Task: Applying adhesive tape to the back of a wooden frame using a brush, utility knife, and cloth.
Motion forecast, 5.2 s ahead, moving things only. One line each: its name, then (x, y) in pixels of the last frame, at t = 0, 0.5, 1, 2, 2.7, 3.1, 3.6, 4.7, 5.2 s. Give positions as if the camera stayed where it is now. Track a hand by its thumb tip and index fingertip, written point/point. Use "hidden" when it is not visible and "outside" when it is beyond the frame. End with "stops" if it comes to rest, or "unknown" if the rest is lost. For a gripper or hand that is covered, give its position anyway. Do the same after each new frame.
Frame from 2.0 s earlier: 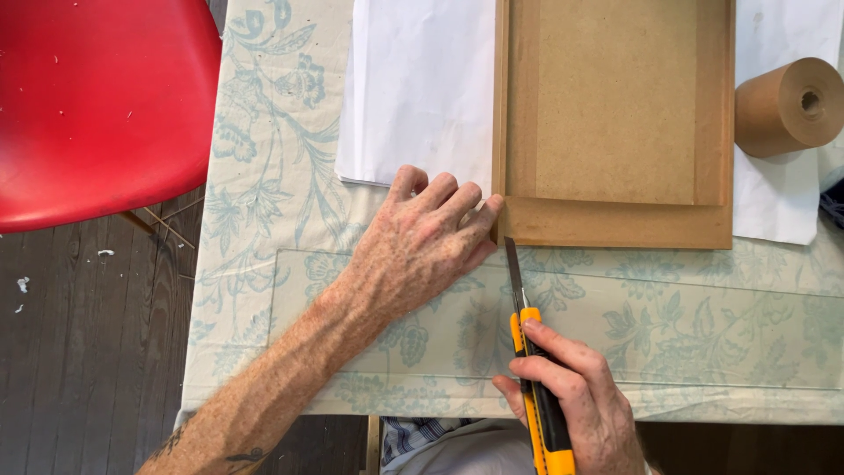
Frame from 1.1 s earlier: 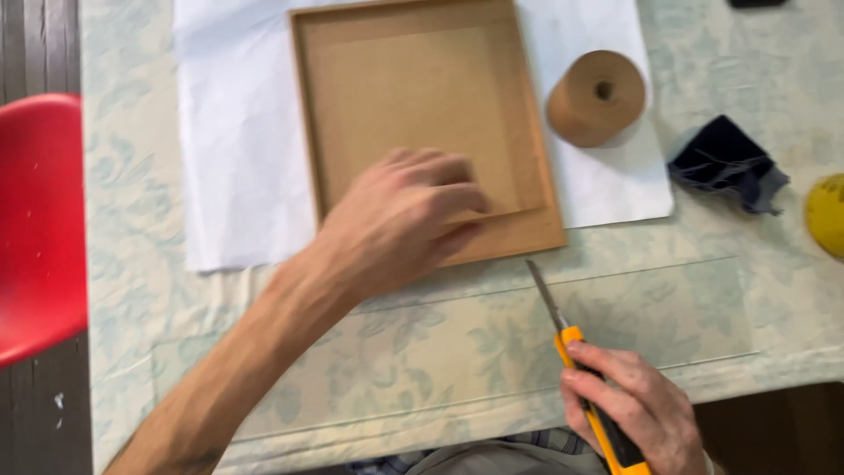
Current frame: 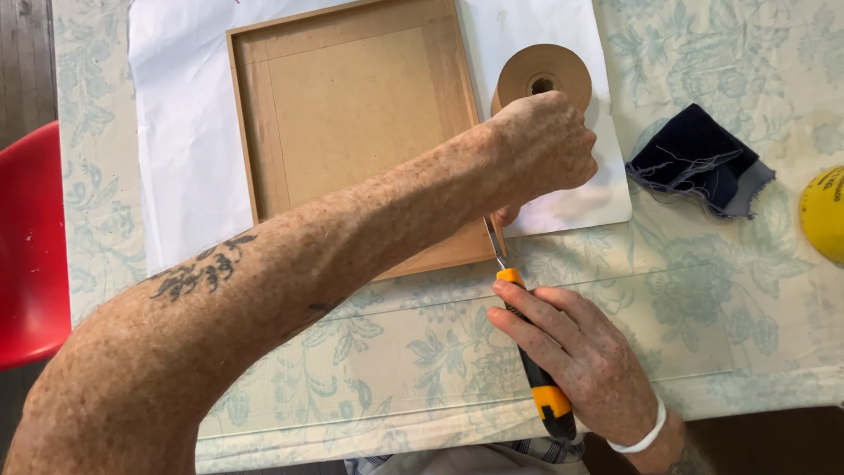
yellow and black utility knife: (530, 340) (528, 333) (519, 325) (520, 351) (522, 379) (714, 398) (783, 282) (739, 278) (739, 278)
left hand: (501, 220)/(546, 167) (500, 209)/(547, 164) (533, 157)/(543, 157) (507, 195)/(541, 156) (492, 216)/(537, 157) (495, 210)/(538, 149) (428, 256)/(423, 237) (280, 288)/(266, 292) (269, 287)/(257, 296)
right hand: (532, 330)/(494, 306) (522, 324)/(495, 299) (501, 314)/(494, 287) (496, 346)/(496, 313) (499, 370)/(499, 340) (679, 431)/(688, 383) (762, 302)/(789, 246) (445, 254)/(448, 250) (314, 277)/(313, 275)

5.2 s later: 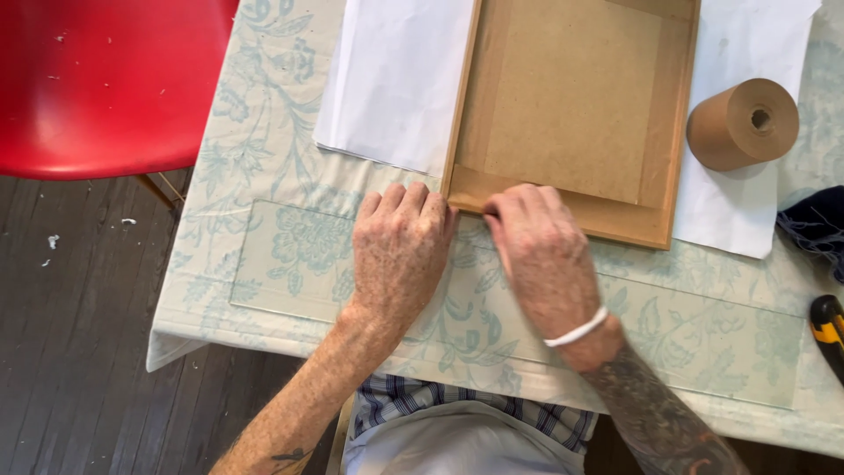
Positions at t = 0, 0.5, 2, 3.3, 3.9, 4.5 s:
left hand: (447, 211)/(434, 216) (448, 212)/(434, 216) (453, 215)/(449, 213) (453, 222)/(441, 221) (445, 225)/(440, 218) (460, 231)/(452, 220)
right hand: (493, 219)/(493, 217) (465, 212)/(463, 209) (643, 269)/(657, 258) (489, 250)/(494, 226) (641, 268)/(642, 261) (572, 256)/(578, 244)

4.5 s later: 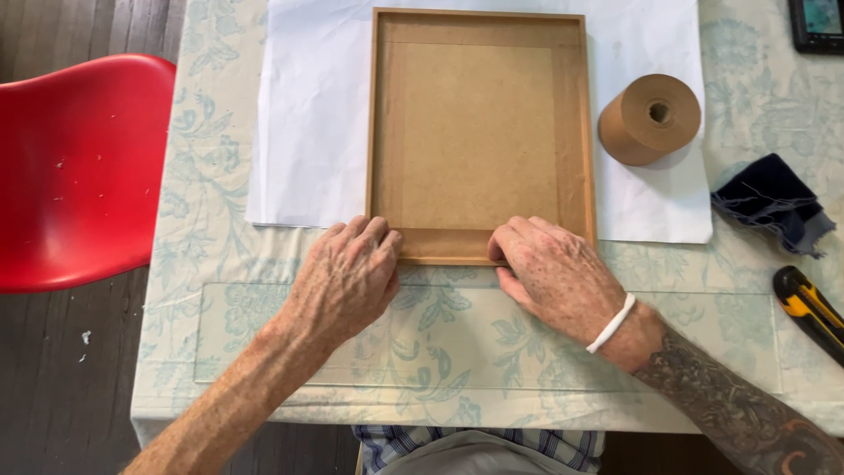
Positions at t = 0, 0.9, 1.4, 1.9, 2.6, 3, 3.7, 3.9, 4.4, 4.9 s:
dark navy cloth: (773, 202) (773, 202) (750, 184) (667, 184) (427, 191) (373, 185) (386, 176) (380, 183) (365, 187) (559, 196)
left hand: (393, 271)/(383, 262) (379, 271)/(375, 266) (401, 316)/(391, 271) (440, 332)/(404, 279) (452, 323)/(397, 262) (452, 323)/(401, 267) (452, 322)/(403, 271) (452, 323)/(401, 270) (450, 320)/(401, 269) (444, 318)/(405, 266)
right hand: (503, 275)/(507, 262) (552, 274)/(554, 272) (722, 178)/(762, 172) (717, 202)/(645, 173) (425, 246)/(400, 243) (363, 244)/(348, 243) (384, 238)/(359, 236) (378, 249)/(352, 246) (362, 243)/(344, 247) (577, 228)/(550, 265)

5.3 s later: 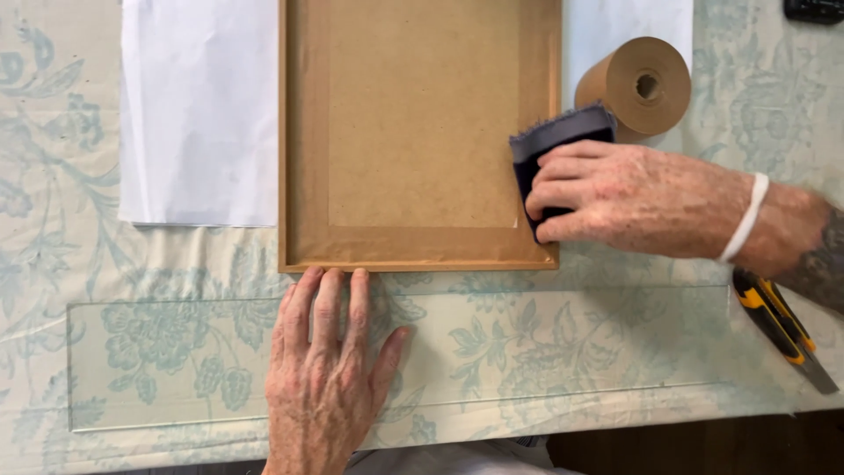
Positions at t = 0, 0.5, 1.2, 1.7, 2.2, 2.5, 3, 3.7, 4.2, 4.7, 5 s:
dark navy cloth: (557, 158) (584, 167) (556, 189) (558, 163) (564, 173) (565, 177) (574, 180) (575, 178) (503, 191) (341, 180) (352, 219)
left hand: (405, 326)/(361, 274) (394, 307)/(359, 272) (517, 326)/(487, 265) (517, 328)/(487, 267) (517, 326)/(487, 264) (515, 325)/(484, 267) (514, 324)/(484, 264) (521, 335)/(483, 264) (524, 338)/(479, 262) (533, 357)/(482, 275) (536, 358)/(484, 273)
right hand: (575, 222)/(547, 230) (574, 235)/(549, 242) (543, 252)/(544, 261) (563, 229)/(531, 234) (556, 259)/(544, 258) (548, 258)/(552, 268) (573, 243)/(548, 250) (565, 241)/(538, 245) (507, 257)/(481, 253) (332, 255)/(307, 253) (356, 260)/(335, 253)

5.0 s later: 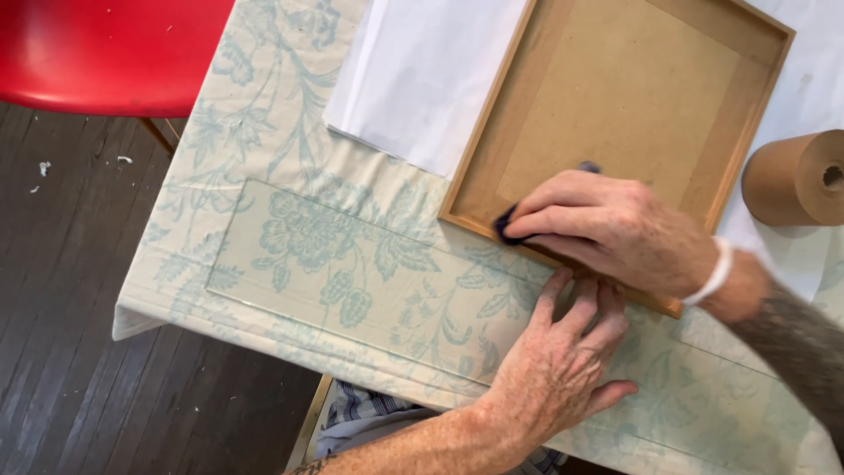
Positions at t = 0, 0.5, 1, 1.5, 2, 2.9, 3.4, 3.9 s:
dark navy cloth: (543, 205) (531, 207) (577, 221) (588, 239) (532, 149) (727, 246) (729, 305) (712, 303)
left hand: (634, 393)/(612, 298) (632, 394)/(618, 302) (635, 396)/(619, 299) (636, 396)/(615, 291) (637, 401)/(606, 297) (636, 406)/(621, 293) (632, 412)/(615, 303) (537, 271)/(521, 154)
right hand: (533, 242)/(510, 229) (509, 246)/(483, 242) (550, 272)/(523, 265) (574, 280)/(543, 270) (476, 220)/(458, 215) (705, 292)/(683, 320) (663, 321)/(660, 302) (642, 320)/(641, 296)

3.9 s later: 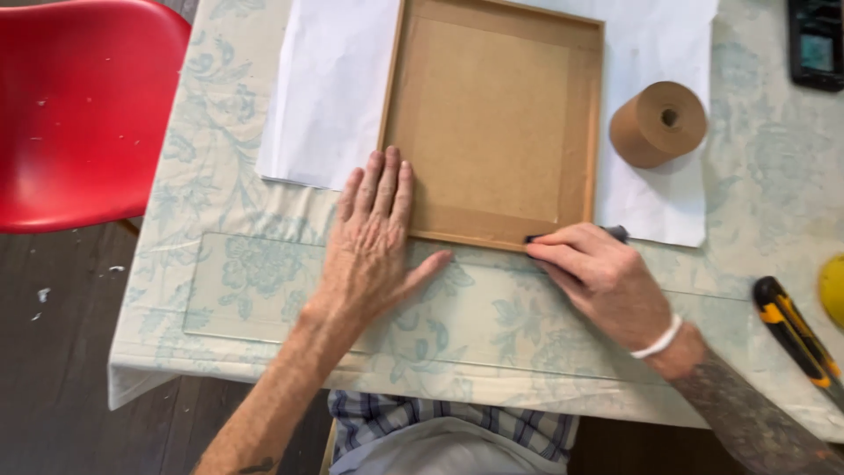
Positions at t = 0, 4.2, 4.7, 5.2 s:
dark navy cloth: (580, 237) hidden hidden (562, 315)

